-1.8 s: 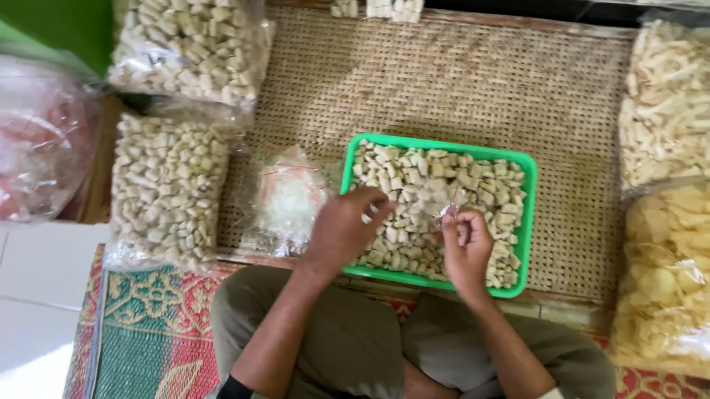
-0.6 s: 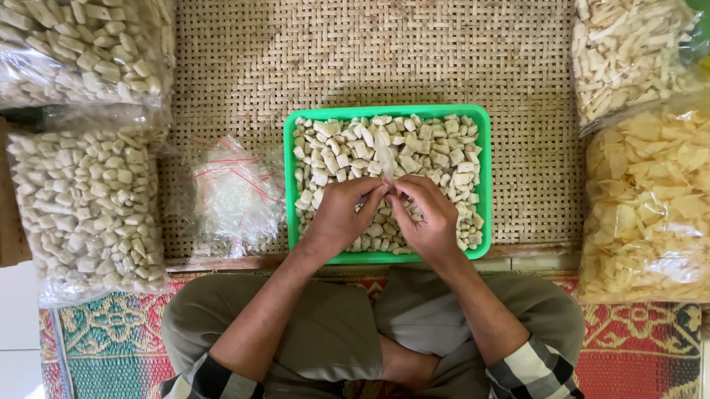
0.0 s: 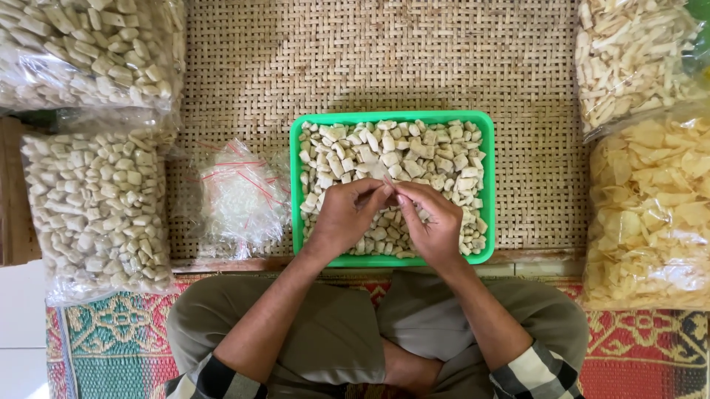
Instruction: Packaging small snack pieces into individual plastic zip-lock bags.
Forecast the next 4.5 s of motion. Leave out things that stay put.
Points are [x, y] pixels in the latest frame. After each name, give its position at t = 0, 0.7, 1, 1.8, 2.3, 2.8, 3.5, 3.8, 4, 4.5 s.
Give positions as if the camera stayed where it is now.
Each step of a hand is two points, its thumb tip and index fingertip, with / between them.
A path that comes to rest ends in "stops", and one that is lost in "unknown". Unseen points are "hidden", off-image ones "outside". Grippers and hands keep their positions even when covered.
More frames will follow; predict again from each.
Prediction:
small clear zip-lock bag with red stripe: [380, 173] [381, 183] [385, 190] [383, 180] [401, 176] [384, 215] [379, 199] [372, 186] [372, 188] [383, 191]
beige snack piece: hidden hidden hidden hidden hidden hidden hidden hidden [461, 190] [434, 183]
left hand: [386, 191]/[393, 193] [392, 198]/[388, 195] [391, 205]/[386, 200] [401, 209]/[393, 218] [366, 194]/[364, 156] [391, 237]/[402, 179] [383, 213]/[390, 171] [380, 206]/[380, 161] [382, 207]/[382, 162] [391, 211]/[392, 165]
right hand: [399, 196]/[393, 186] [392, 200]/[387, 191] [396, 201]/[389, 198] [410, 191]/[398, 198] [420, 196]/[413, 187] [398, 213]/[392, 207] [405, 204]/[401, 192] [475, 196]/[470, 185] [464, 202]/[460, 183] [431, 192]/[439, 179]

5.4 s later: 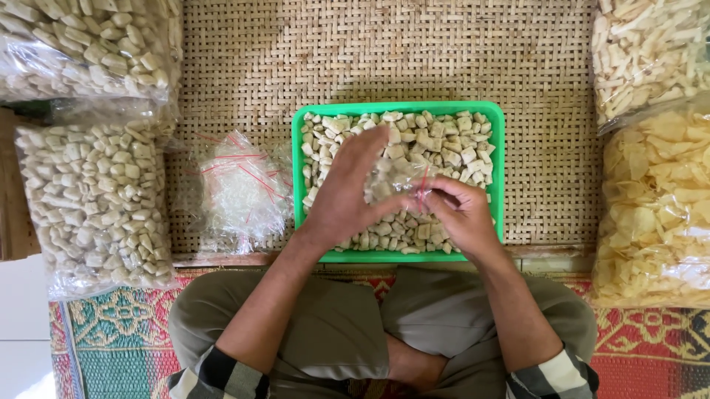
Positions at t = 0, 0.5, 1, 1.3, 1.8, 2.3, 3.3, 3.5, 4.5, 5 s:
small clear zip-lock bag with red stripe: [402, 182] [410, 179] [408, 182] [395, 158] [377, 135] [377, 136] [406, 175] [399, 178] [405, 185] [402, 186]
beige snack piece: [409, 183] [391, 187] [386, 189] [368, 169] [353, 153] [355, 156] hidden hidden [378, 191] [377, 193]
beige snack piece: hidden hidden hidden hidden hidden hidden [424, 173] [415, 170] [391, 171] hidden
left hand: [412, 203]/[391, 128] [392, 178]/[398, 173] [394, 175]/[402, 174] [368, 152]/[378, 152] [343, 135]/[357, 134] [345, 135]/[358, 137] [394, 180]/[397, 165] [399, 184]/[400, 165] [389, 166]/[401, 172] [384, 166]/[396, 169]
right hand: [424, 197]/[416, 186] [426, 198]/[412, 195] [419, 200]/[397, 200] [442, 193]/[433, 181] [376, 221]/[367, 209] [357, 216]/[349, 213] [434, 177]/[435, 163] [430, 179]/[439, 171] [428, 185]/[403, 181] [424, 191]/[400, 182]

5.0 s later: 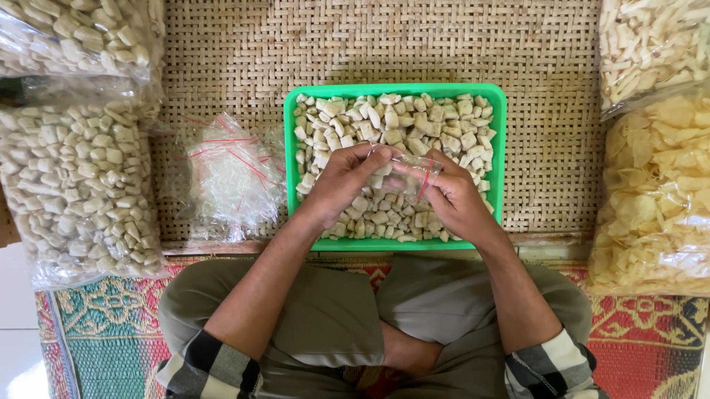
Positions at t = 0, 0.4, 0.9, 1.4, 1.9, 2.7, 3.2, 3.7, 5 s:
small clear zip-lock bag with red stripe: [401, 173] [400, 172] [374, 126] [367, 123] [364, 123] [369, 127] [380, 135] [396, 158] [392, 161]
beige snack piece: [374, 181] [365, 168] [352, 149] [343, 147] [341, 146] [345, 149] hidden hidden hidden
beige snack piece: hidden hidden hidden [340, 129] [338, 128] hidden hidden [370, 151] [369, 158]
beige snack piece: hidden hidden hidden hidden hidden hidden [436, 148] [429, 154] [397, 152]
left hand: [382, 152]/[394, 155] [393, 161]/[404, 149] [353, 127]/[364, 108] [323, 113]/[351, 107] [314, 109]/[350, 107] [339, 124]/[356, 111] [356, 134]/[366, 118] [385, 156]/[393, 138] [396, 165]/[392, 140]
right hand: [423, 178]/[398, 168] [420, 178]/[403, 163] [419, 226]/[410, 200] [355, 220]/[337, 207] [339, 222]/[333, 213] [341, 224]/[337, 226] [442, 163]/[451, 144] [424, 163]/[434, 149] [413, 167]/[409, 161]

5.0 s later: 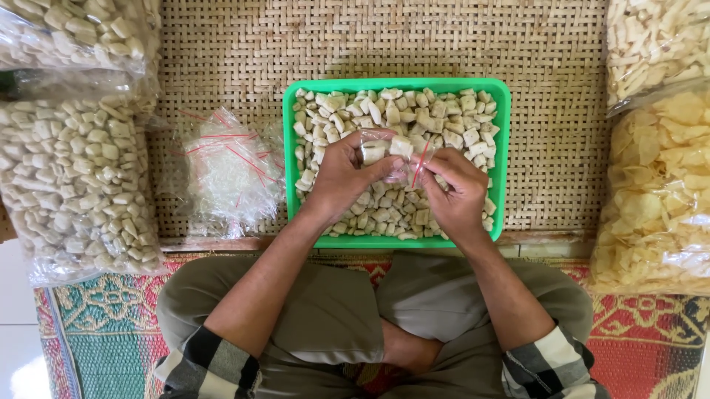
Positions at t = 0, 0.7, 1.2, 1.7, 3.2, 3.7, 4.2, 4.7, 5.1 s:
small clear zip-lock bag with red stripe: [396, 156] [398, 168] [367, 125] [362, 116] [402, 162] [405, 165] stops
beige snack piece: hidden [369, 180] [347, 155] [347, 148] [376, 182] [379, 186] stops
beige snack piece: [402, 147] [386, 151] [345, 121] [338, 116] [379, 152] [385, 156] stops
beige snack piece: hidden hidden hidden hidden [441, 157] [448, 162] [419, 167] [412, 170] [403, 174]
left hand: [400, 160]/[396, 135] [394, 170]/[394, 144] [358, 130]/[350, 110] [354, 122]/[340, 109] [388, 170]/[392, 147] [391, 171]/[397, 152] stops
right hand: [418, 163]/[414, 157] [418, 168]/[401, 160] [425, 175]/[418, 156] [346, 202]/[337, 195] [445, 164]/[453, 151] [455, 163]/[458, 152] [431, 177]/[425, 160] [425, 183]/[426, 169] [414, 192]/[414, 174]

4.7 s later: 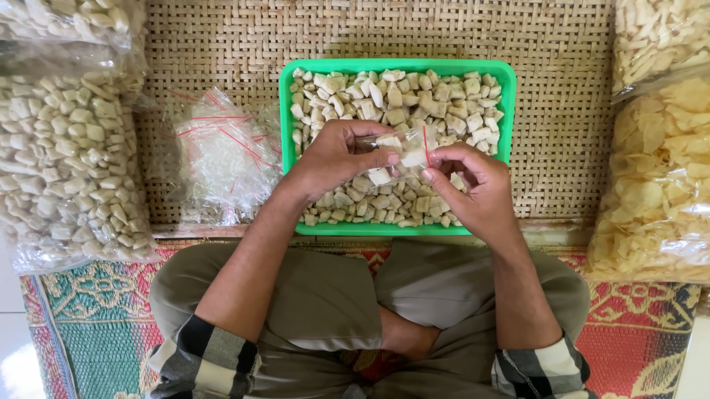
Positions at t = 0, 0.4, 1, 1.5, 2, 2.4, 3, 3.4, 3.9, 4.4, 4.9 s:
small clear zip-lock bag with red stripe: [403, 154] [402, 155] [399, 148] [371, 113] [368, 114] [364, 116] [372, 128] [380, 147] [384, 153] stops
beige snack piece: [378, 176] [378, 175] hidden hidden hidden [353, 153] hidden hidden hidden hidden hidden
beige snack piece: [388, 143] [388, 142] [383, 141] [349, 113] [345, 117] [344, 118] [351, 125] [362, 141] [368, 147] stops
beige snack piece: [414, 158] [404, 162] [396, 155] [369, 123] [365, 123] [364, 123] [369, 134] [378, 153] [383, 157] stops
beige snack piece: hidden hidden hidden hidden hidden hidden [406, 150] [415, 152] [405, 160] [399, 170] [394, 170]
left hand: [393, 160]/[397, 141] [392, 160]/[395, 141] [391, 169]/[392, 135] [371, 141]/[359, 108] [365, 143]/[357, 107] [361, 143]/[356, 103] [365, 152]/[363, 111] [370, 169]/[375, 132] [374, 173]/[381, 141] stops
right hand: [427, 172]/[428, 157] [416, 181]/[416, 163] [421, 173]/[414, 159] [415, 170]/[411, 154] [364, 208]/[361, 205] [365, 173]/[360, 170] [415, 154]/[413, 146] [423, 152]/[423, 146] [409, 168]/[401, 152] [411, 173]/[394, 162] [408, 183]/[408, 172]

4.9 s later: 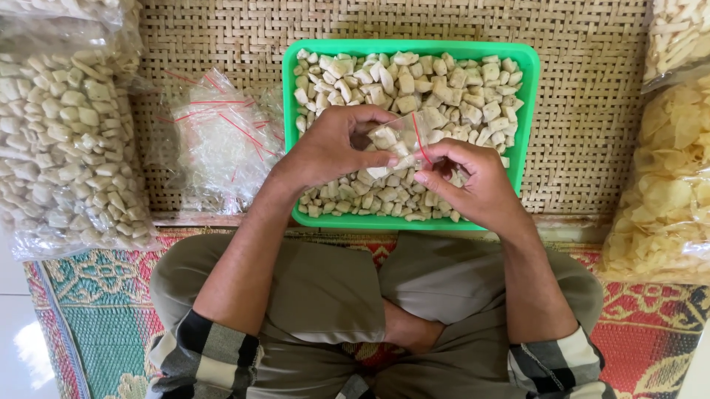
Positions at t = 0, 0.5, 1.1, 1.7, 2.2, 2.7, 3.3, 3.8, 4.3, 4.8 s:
small clear zip-lock bag with red stripe: [398, 144] [396, 153] [389, 115] [389, 121] [402, 149] [403, 160] [405, 162] [404, 164] stops
beige snack piece: hidden [376, 174] [372, 150] [374, 156] [383, 175] [387, 180] [386, 184] [384, 185] stops
beige snack piece: [384, 137] [383, 141] [370, 115] [373, 120] hidden hidden hidden hidden hidden hidden
beige snack piece: [399, 149] hidden hidden [388, 132] [401, 158] hidden hidden hidden hidden hidden
beige snack piece: [406, 162] [399, 170] [392, 140] [395, 145] [405, 170] [408, 175] [408, 180] [407, 183] stops
beige snack piece: hidden hidden hidden [434, 188] [445, 142] [429, 144] [424, 147] [417, 148] [414, 148] [407, 147]
left hand: [390, 165]/[395, 132] [394, 158]/[398, 139] [387, 135]/[384, 112] [365, 94]/[388, 105] [394, 128]/[407, 126] [408, 159]/[414, 144] [409, 160]/[414, 153] [406, 162]/[408, 159] [407, 165]/[409, 158] [405, 157]/[407, 159]
right hand: [420, 176]/[421, 165] [420, 172]/[414, 171] [448, 186]/[441, 179] [438, 194]/[433, 185] [448, 150]/[454, 138] [425, 155]/[436, 142] [434, 164]/[439, 153] [425, 158]/[430, 152] [426, 152]/[427, 155] [423, 150]/[424, 152]

